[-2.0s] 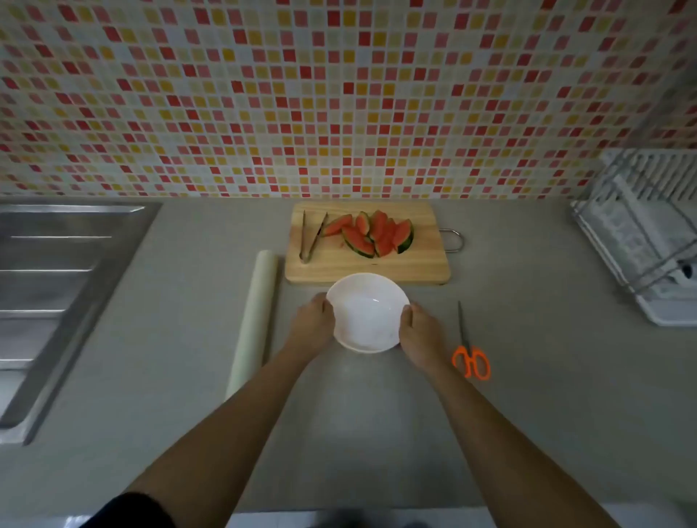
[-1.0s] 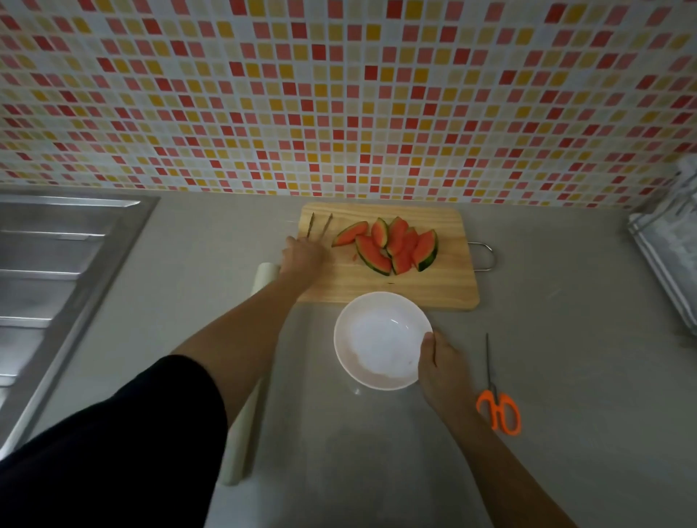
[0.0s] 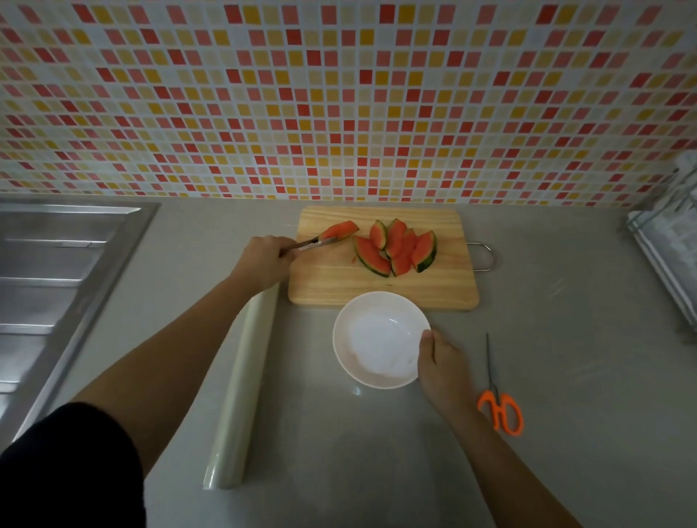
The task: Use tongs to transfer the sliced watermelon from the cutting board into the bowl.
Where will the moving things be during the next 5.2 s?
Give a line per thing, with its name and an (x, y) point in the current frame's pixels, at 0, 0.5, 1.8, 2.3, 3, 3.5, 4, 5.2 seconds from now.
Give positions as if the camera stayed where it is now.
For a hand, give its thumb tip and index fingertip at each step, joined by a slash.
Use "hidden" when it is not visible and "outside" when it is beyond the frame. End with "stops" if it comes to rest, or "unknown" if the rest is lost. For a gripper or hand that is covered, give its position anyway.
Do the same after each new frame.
metal tongs: (308, 244) (335, 316) (326, 255) (331, 266) (333, 266) (336, 266) (332, 270) (340, 256)
thin watermelon slice: (339, 232) (367, 321) (372, 340) stops
long watermelon slice: (370, 257) (370, 257) (344, 256) (345, 255) (350, 259) (355, 255) (356, 266) (384, 345)
left hand: (293, 246)/(298, 244) (316, 319)/(323, 305) (307, 255)/(302, 263) (325, 272)/(319, 281) (322, 271)/(317, 284) (325, 282)/(325, 268) (328, 274)/(323, 264) (338, 258)/(327, 263)

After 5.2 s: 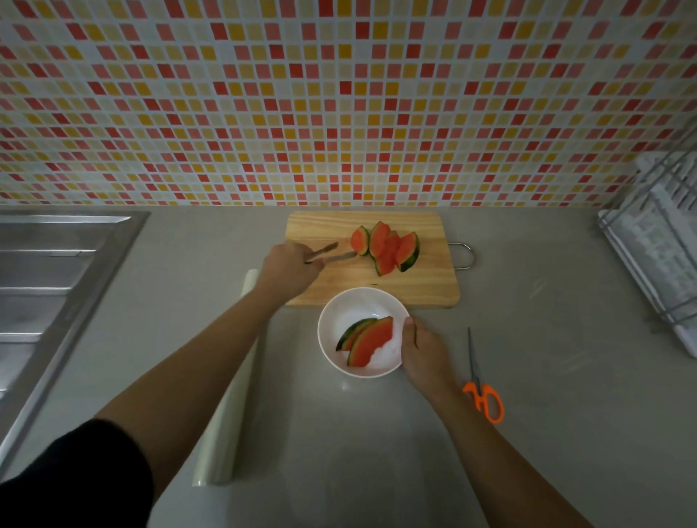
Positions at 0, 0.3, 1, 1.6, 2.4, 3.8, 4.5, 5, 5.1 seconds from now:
metal tongs: (326, 256) (346, 256) (319, 244) (329, 286) (342, 250) (323, 316) (369, 264) (360, 252) (362, 251)
small watermelon wedge: (360, 241) (360, 241) (334, 231) (366, 270) (385, 338) stops
curved watermelon slice: (379, 238) (379, 238) (379, 238) (379, 238) (379, 238) (346, 319) stops
left hand: (324, 257)/(314, 263) (344, 265)/(333, 265) (303, 253)/(308, 262) (307, 295)/(312, 302) (327, 253)/(325, 260) (310, 304)/(302, 319) (366, 264)/(353, 274) (354, 254)/(341, 258) (355, 254)/(343, 258)

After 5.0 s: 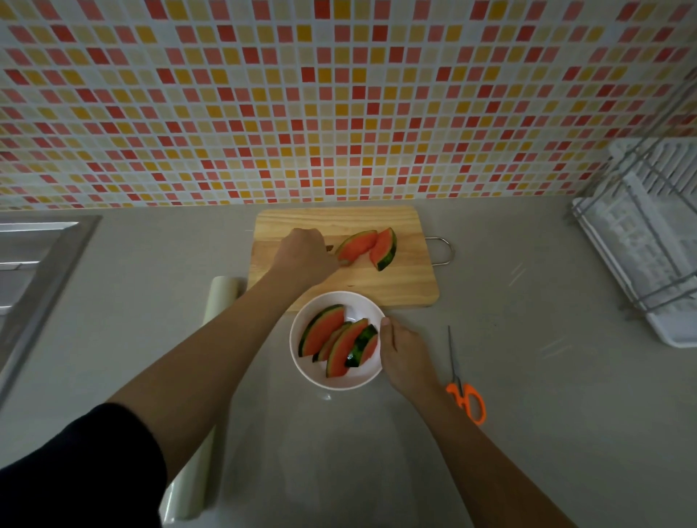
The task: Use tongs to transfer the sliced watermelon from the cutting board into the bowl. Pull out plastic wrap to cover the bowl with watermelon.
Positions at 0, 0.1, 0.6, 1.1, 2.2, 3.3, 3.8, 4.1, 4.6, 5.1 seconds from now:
white bowl: (339, 341) (338, 341) (338, 340) (339, 340) (340, 343) (339, 340) (339, 341) (339, 341) (340, 340) (344, 388)
metal tongs: (332, 254) (335, 252) (335, 251) (315, 285) (372, 257) (312, 363) (278, 245) (279, 242) (277, 255) (277, 255)
large watermelon slice: (355, 247) (354, 247) (354, 247) (347, 273) (336, 335) stops
thick watermelon wedge: (383, 249) (383, 249) (383, 249) (383, 249) (384, 248) (357, 352) (372, 402) stops
left hand: (326, 257)/(313, 262) (328, 256)/(315, 260) (326, 251)/(319, 263) (293, 296)/(292, 309) (363, 260)/(358, 270) (306, 377)/(302, 355) (278, 253)/(268, 257) (281, 257)/(271, 265) (292, 297)/(298, 308) (297, 351)/(312, 369)
right hand: (383, 319)/(380, 349) (383, 318)/(380, 349) (383, 318)/(378, 348) (384, 317)/(379, 349) (382, 319)/(382, 350) (385, 316)/(375, 342) (386, 319)/(383, 348) (385, 320)/(380, 346) (386, 317)/(377, 340) (395, 357)/(389, 382)

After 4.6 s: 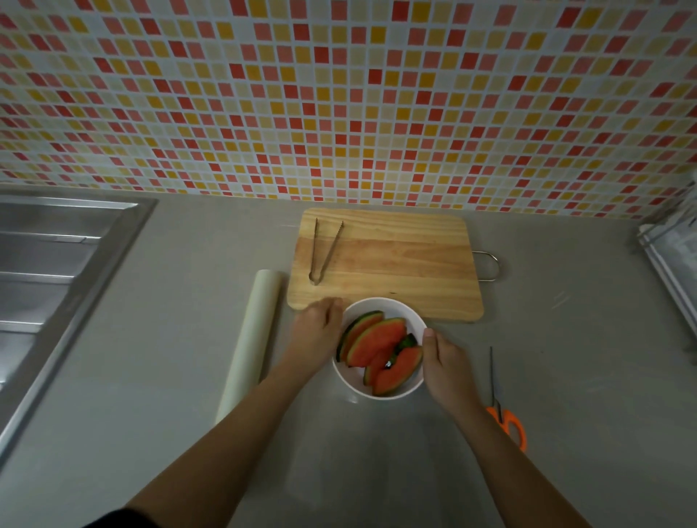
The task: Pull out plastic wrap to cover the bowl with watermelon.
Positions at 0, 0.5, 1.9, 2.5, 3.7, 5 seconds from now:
white bowl: (380, 348) (381, 399) (386, 413) stops
roll of plastic wrap: (244, 376) (244, 376) (312, 316) (398, 358) (389, 399) (376, 420)
left hand: (335, 299)/(339, 310) (337, 354)/(349, 373) (311, 305)/(318, 287) (408, 352)/(417, 329) (395, 393)/(413, 373) (375, 383)/(381, 357)
right hand: (427, 330)/(417, 352) (434, 372)/(426, 398) (411, 395)/(396, 384) (430, 405)/(425, 400) (434, 330)/(429, 336) (432, 303)/(420, 313)

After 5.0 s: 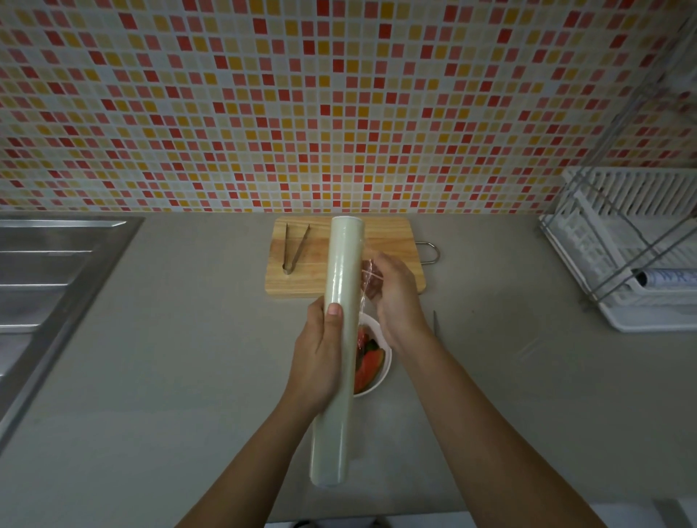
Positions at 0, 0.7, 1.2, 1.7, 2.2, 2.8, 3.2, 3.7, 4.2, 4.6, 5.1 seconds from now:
roll of plastic wrap: (339, 348) (335, 356) (347, 359) (350, 360) (345, 361) (353, 360) (358, 365) (362, 356) (362, 345) (362, 335) (361, 327)
left hand: (333, 303)/(338, 295) (339, 307)/(337, 307) (360, 315)/(353, 320) (359, 307)/(360, 327) (350, 307)/(354, 331) (359, 305)/(354, 333) (355, 311)/(356, 323) (359, 307)/(355, 318) (359, 296)/(354, 307) (359, 289)/(355, 300) (355, 282)/(355, 298)
right hand: (370, 250)/(362, 258) (387, 246)/(382, 251) (394, 258)/(385, 270) (404, 264)/(397, 273) (398, 302)/(382, 327) (384, 330)/(381, 339) (397, 343)/(394, 349) (398, 327)/(388, 352) (393, 342)/(392, 354) (375, 350)/(379, 364) (379, 348)/(379, 371)

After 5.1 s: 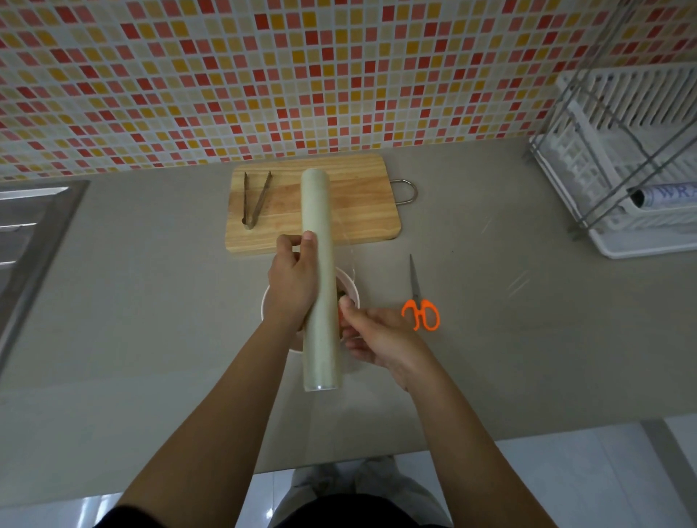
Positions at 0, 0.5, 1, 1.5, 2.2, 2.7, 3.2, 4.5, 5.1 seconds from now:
roll of plastic wrap: (319, 280) (321, 283) (319, 278) (331, 287) (327, 294) (325, 299) (336, 309) (319, 313) (320, 311)
left hand: (309, 231)/(313, 248) (312, 234)/(314, 249) (309, 228)/(311, 245) (321, 236)/(323, 249) (340, 254)/(318, 256) (320, 262)/(322, 272) (336, 270)/(332, 275) (320, 275)/(312, 284) (328, 276)/(299, 281)
right hand: (339, 301)/(340, 324) (345, 308)/(344, 335) (353, 340)/(357, 342) (384, 250)/(353, 282) (378, 260)/(368, 279) (395, 245)/(365, 266) (358, 213)/(353, 236) (373, 239)/(364, 261) (361, 299)/(347, 335)

